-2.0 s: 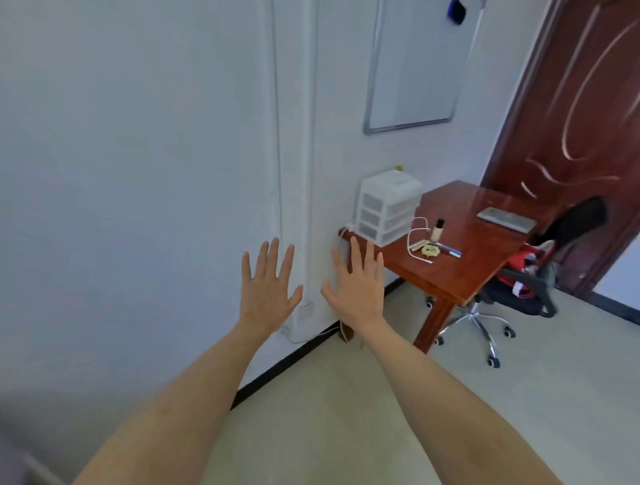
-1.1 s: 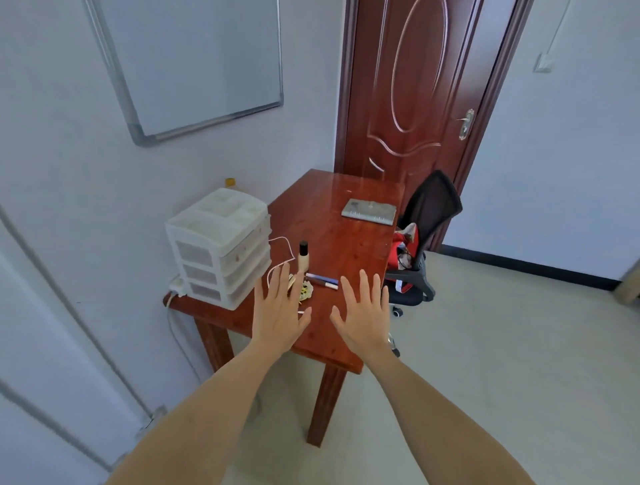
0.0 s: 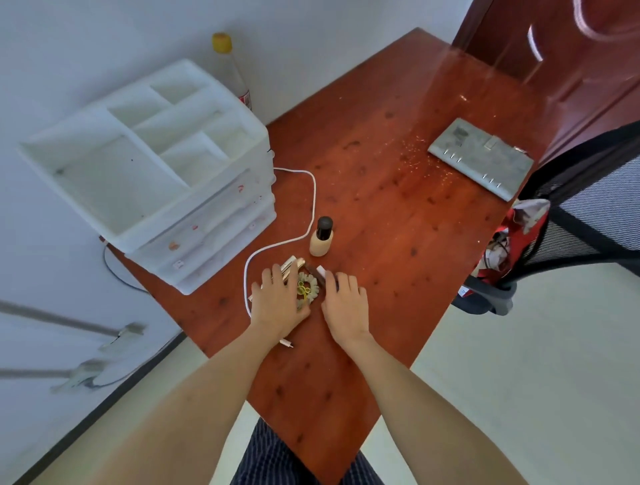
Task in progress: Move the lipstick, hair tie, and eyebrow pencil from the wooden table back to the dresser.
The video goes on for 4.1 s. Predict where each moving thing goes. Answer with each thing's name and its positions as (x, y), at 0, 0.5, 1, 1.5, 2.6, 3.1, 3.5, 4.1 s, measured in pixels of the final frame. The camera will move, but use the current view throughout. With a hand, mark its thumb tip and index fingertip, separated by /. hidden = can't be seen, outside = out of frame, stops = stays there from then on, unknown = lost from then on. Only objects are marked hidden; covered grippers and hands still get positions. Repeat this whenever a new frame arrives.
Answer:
lipstick tubes and yellow-green hair tie: (301, 282) (312, 283) (306, 283) (173, 359) hidden hidden hidden hidden
brown and blue eyebrow pencils: (321, 274) (331, 282) (334, 283) (218, 314) hidden hidden hidden hidden
left hand: (301, 312)/(287, 271) (283, 306)/(295, 279) (278, 320)/(291, 280) (162, 433)/(132, 364) unknown
right hand: (330, 304)/(330, 280) (339, 318)/(344, 292) (347, 302)/(351, 272) (258, 348)/(238, 307) unknown

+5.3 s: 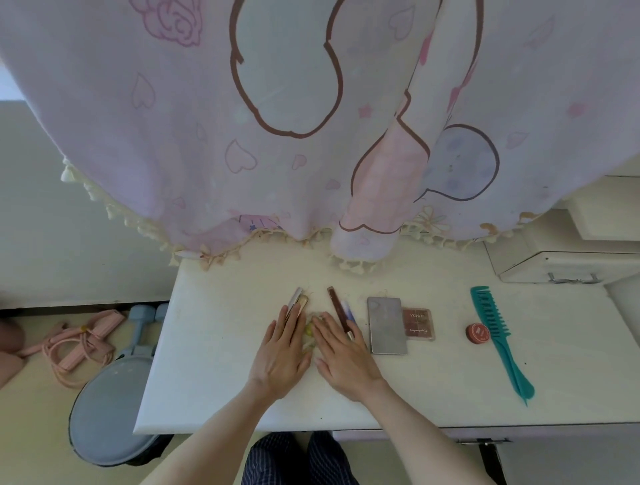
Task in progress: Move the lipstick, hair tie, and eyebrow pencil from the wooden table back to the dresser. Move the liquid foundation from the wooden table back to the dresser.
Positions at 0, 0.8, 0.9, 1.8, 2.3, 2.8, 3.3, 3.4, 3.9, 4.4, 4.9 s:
lipstick tubes and yellow-green hair tie: (302, 320) (320, 310) (320, 310) (325, 312) (335, 316) (331, 324) stops
brown and blue eyebrow pencils: (341, 313) (347, 303) (347, 303) (348, 306) (359, 317) (361, 323) stops
left hand: (309, 351)/(299, 321) (332, 338)/(318, 319) (332, 338)/(318, 316) (317, 348)/(325, 321) (315, 362)/(325, 332) (378, 425)/(383, 388) unknown
right hand: (316, 355)/(317, 326) (343, 336)/(348, 314) (341, 337)/(345, 314) (329, 346)/(342, 327) (338, 360)/(346, 345) (405, 454)/(427, 435) unknown

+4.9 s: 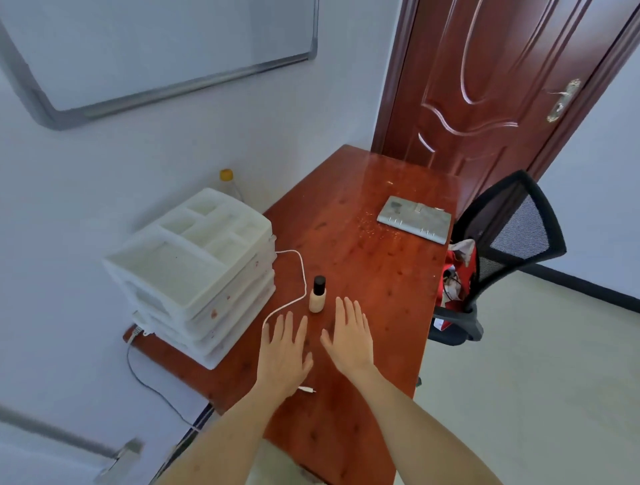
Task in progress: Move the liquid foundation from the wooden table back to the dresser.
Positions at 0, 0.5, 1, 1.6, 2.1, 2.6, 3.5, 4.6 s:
foundation bottle with black cap: (317, 295) (318, 294) (328, 300) (115, 456) hidden hidden hidden hidden
left hand: (306, 367)/(300, 329) (315, 357)/(306, 344) (315, 365)/(306, 340) outside unknown
right hand: (326, 325)/(341, 295) (310, 303)/(324, 285) (318, 305)/(329, 291) outside/(114, 461) unknown

